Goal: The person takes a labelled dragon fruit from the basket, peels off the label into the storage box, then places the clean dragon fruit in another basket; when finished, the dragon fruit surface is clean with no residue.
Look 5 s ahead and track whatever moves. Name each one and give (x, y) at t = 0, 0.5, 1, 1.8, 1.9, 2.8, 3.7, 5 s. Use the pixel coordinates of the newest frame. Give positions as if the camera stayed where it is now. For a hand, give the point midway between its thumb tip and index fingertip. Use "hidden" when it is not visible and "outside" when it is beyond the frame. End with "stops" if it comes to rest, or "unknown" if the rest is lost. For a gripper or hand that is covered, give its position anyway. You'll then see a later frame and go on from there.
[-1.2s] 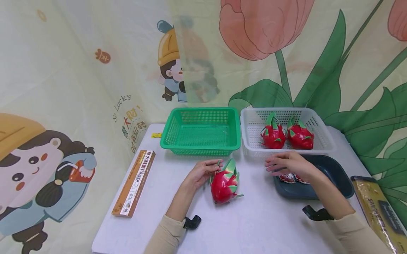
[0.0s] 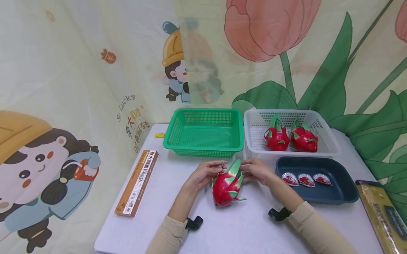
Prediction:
red dragon fruit with green tips: (226, 188) (230, 189) (239, 188) (263, 145) (263, 141) (262, 133) (262, 134) (263, 138)
left hand: (223, 166) (226, 167) (228, 163) (243, 155) (244, 154) (249, 148) stops
right hand: (238, 167) (242, 166) (250, 161) (274, 123) (274, 119) (267, 111) (268, 112) (259, 122)

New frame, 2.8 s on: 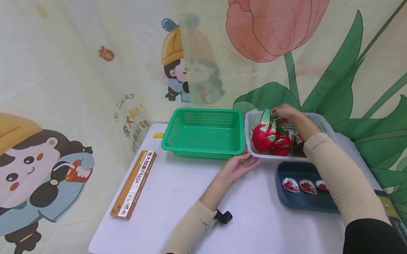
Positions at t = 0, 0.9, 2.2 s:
right hand: (269, 113) (271, 114) (261, 124)

